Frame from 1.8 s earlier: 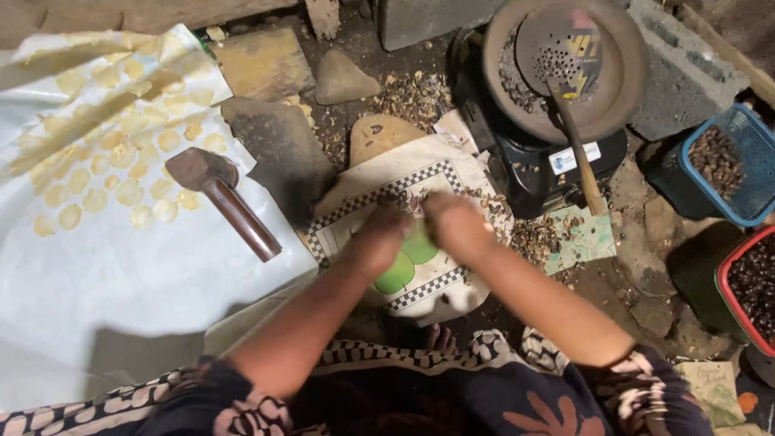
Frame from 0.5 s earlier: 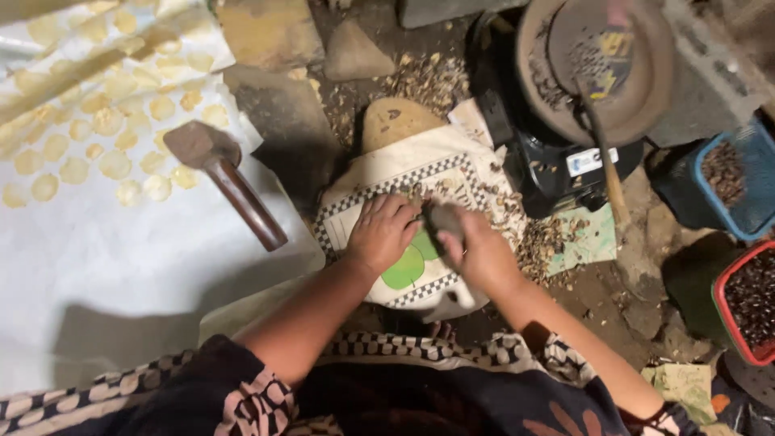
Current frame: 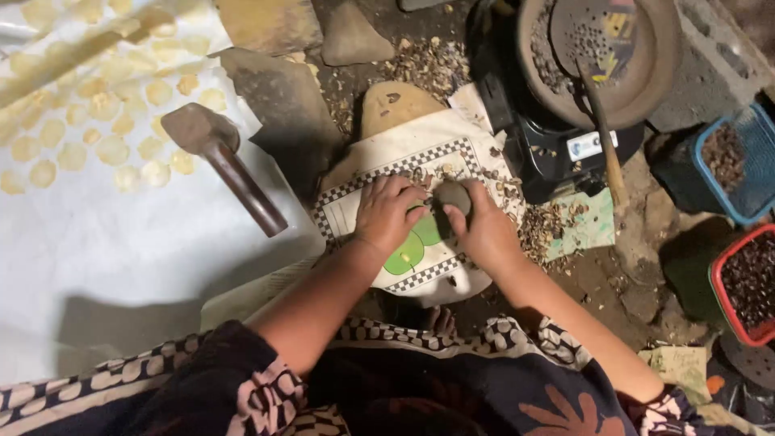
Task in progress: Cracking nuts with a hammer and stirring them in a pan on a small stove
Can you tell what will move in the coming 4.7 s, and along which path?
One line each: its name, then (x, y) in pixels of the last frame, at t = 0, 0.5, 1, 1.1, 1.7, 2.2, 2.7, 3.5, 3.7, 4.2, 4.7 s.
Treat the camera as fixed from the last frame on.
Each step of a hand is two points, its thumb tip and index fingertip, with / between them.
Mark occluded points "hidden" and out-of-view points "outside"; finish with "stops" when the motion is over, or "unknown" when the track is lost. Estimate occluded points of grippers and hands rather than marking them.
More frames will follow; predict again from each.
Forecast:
round grey stone: (452, 200) (447, 196) (443, 204) (432, 202) (433, 198) (433, 192) (432, 188) (422, 192) (415, 194) (416, 193) (456, 179)
left hand: (423, 215)/(422, 200) (412, 208)/(413, 198) (416, 215)/(414, 201) (407, 212)/(408, 199) (413, 212)/(409, 198) (407, 205)/(406, 196) (406, 201)/(404, 190) (400, 202)/(399, 190) (400, 208)/(394, 193) (403, 210)/(396, 196) (421, 193)/(425, 190)
right hand: (443, 212)/(456, 184) (444, 204)/(452, 182) (439, 218)/(450, 186) (430, 220)/(435, 191) (433, 215)/(439, 184) (431, 200)/(437, 179) (430, 197)/(441, 178) (423, 212)/(428, 183) (418, 210)/(421, 178) (422, 209)/(421, 187) (442, 240)/(443, 228)

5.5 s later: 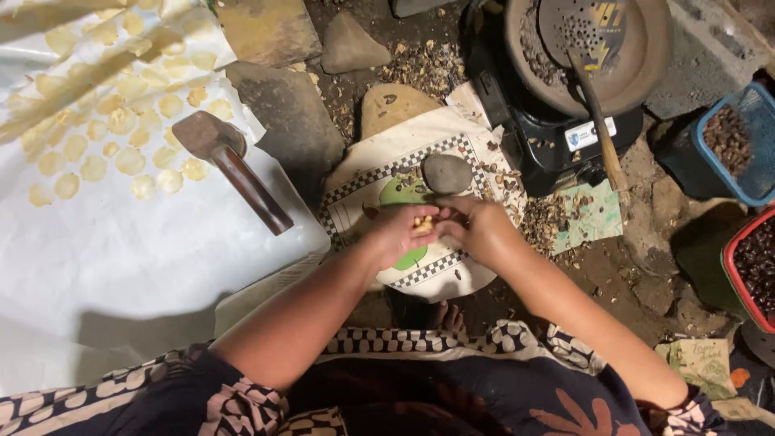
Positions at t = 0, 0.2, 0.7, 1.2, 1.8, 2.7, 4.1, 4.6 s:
hammer with dark handle: (230, 165) (230, 165) (230, 165) (187, 180) outside (34, 187) outside outside
handful of pale shelled kernels: (421, 224) (419, 225) hidden hidden hidden (54, 227) hidden hidden
left hand: (423, 211)/(436, 210) (420, 203)/(438, 206) (296, 86)/(314, 97) (95, 207)/(92, 190) (112, 206)/(96, 205) (61, 229)/(49, 228) (57, 232)/(9, 216) (27, 260)/(18, 257)
right hand: (444, 228)/(442, 211) (465, 208)/(459, 198) (434, 180)/(429, 174) (199, 172)/(236, 152) (15, 174)/(47, 183) (75, 191)/(109, 169) outside/(6, 191) (38, 222)/(77, 202)

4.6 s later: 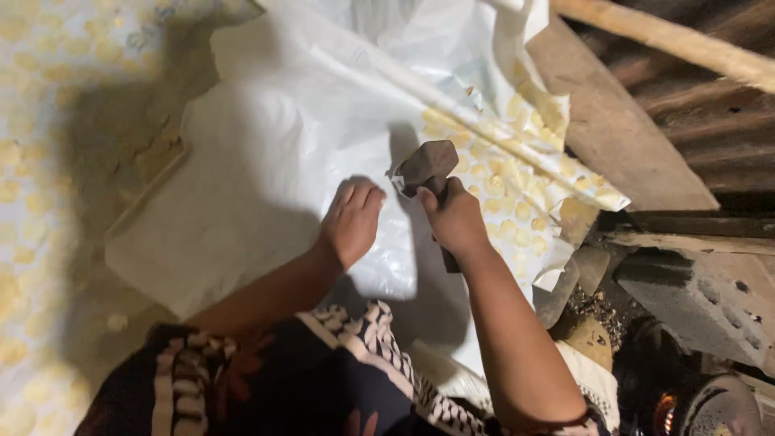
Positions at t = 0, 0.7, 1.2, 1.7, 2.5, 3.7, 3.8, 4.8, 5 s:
hammer with dark handle: (436, 194) (425, 204) (441, 227) (436, 224) (424, 236) (490, 298) (490, 291) (530, 353) (530, 353)
white plastic sheet with flattened chips: (333, 176) (333, 176) (333, 176) (333, 176) (333, 176) (424, 178) stops
left hand: (383, 206)/(383, 199) (376, 214)/(377, 211) (384, 206)/(393, 185) (372, 200)/(386, 185) (364, 206)/(381, 186) (478, 86)/(489, 93) (484, 81)/(490, 91) outside outside
right hand: (418, 197)/(438, 206) (414, 201)/(435, 207) (430, 232)/(445, 238) (415, 226)/(443, 220) (410, 242)/(432, 241) (457, 315)/(473, 291) (456, 300)/(469, 284) outside outside

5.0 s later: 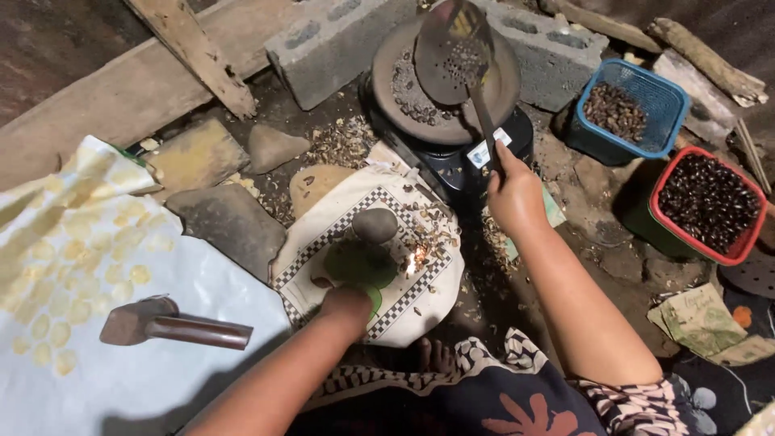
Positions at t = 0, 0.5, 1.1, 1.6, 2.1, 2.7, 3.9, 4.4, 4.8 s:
perforated skimmer with wooden handle: (476, 94) (464, 112) (472, 116) (463, 116) (456, 114) (437, 122) (456, 119) (465, 96) (486, 123)
left hand: (378, 326)/(378, 296) (364, 339)/(360, 312) (365, 340)/(359, 317) (367, 338)/(362, 317) (366, 339)/(361, 316) (362, 330)/(359, 315) (365, 231)/(376, 235) (335, 183)/(339, 187) (360, 273)/(361, 262)
right hand: (495, 178)/(496, 143) (488, 167)/(488, 147) (508, 168)/(509, 152) (510, 179)/(515, 164) (499, 176)/(504, 161) (493, 180)/(498, 166) (505, 181)/(508, 169) (519, 184)/(529, 160) (520, 166)/(524, 153)

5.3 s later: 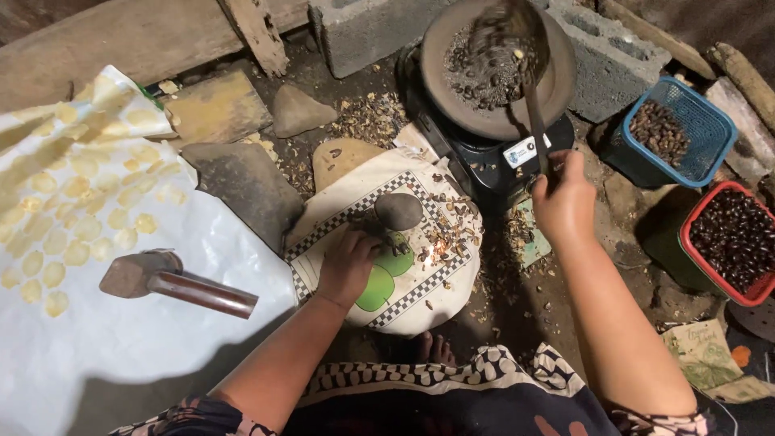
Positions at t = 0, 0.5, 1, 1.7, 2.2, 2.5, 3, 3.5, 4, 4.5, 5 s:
round grey stone: (398, 211) (398, 211) (429, 225) (406, 222) (384, 241) (404, 233) (387, 234) (388, 229) (394, 230) (409, 229) (398, 220)
perforated skimmer with wooden handle: (529, 87) (520, 100) stops
left hand: (377, 249)/(372, 248) (371, 247)/(369, 237) (379, 253)/(373, 237) (366, 249)/(366, 244) (371, 256)/(361, 233) (360, 252)/(361, 243) (365, 254)/(359, 238) (359, 246)/(354, 238) (345, 253)/(344, 247) (361, 245)/(362, 242) (382, 235)/(380, 221)
right hand: (542, 176)/(553, 156) (451, 191)/(453, 166) (413, 238)/(421, 212) (396, 233)/(406, 214) (379, 255)/(383, 225) (393, 241)/(404, 219) (381, 249)/(390, 224) (382, 242)/(396, 220) (385, 237)/(406, 220) (400, 234)/(423, 214) (400, 233)/(408, 206)

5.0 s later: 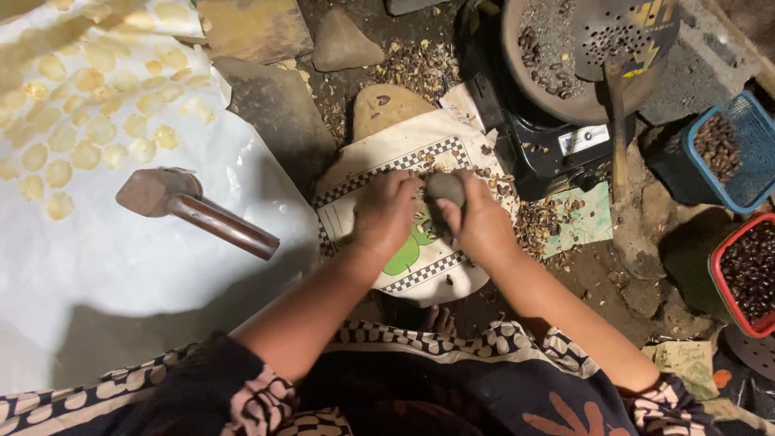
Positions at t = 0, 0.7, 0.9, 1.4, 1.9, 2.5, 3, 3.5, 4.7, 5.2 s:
round grey stone: (443, 190) (456, 192) (459, 195) (465, 203) stops
hammer with dark handle: (193, 210) (193, 210) (193, 210) (193, 210) (193, 210) (193, 210) (193, 210) (193, 210) (135, 120) (188, 131)
handful of pale shelled kernels: hidden hidden hidden hidden hidden hidden (388, 194) (404, 212) hidden hidden
left hand: (418, 202)/(421, 187) (391, 200)/(393, 190) (398, 188)/(399, 187) (403, 194)/(410, 193) (427, 198)/(422, 188) (412, 217)/(414, 204) (400, 197)/(406, 188) (408, 193)/(421, 185) (166, 167)/(153, 163) (138, 182)/(119, 181)
right hand: (441, 205)/(454, 178) (453, 211)/(464, 182) (436, 213)/(445, 187) (554, 100)/(557, 90) (431, 195)/(423, 190) (423, 229)/(423, 223) (428, 214)/(428, 209) (439, 195)/(434, 190) (86, 144)/(115, 163) (154, 156)/(194, 142)

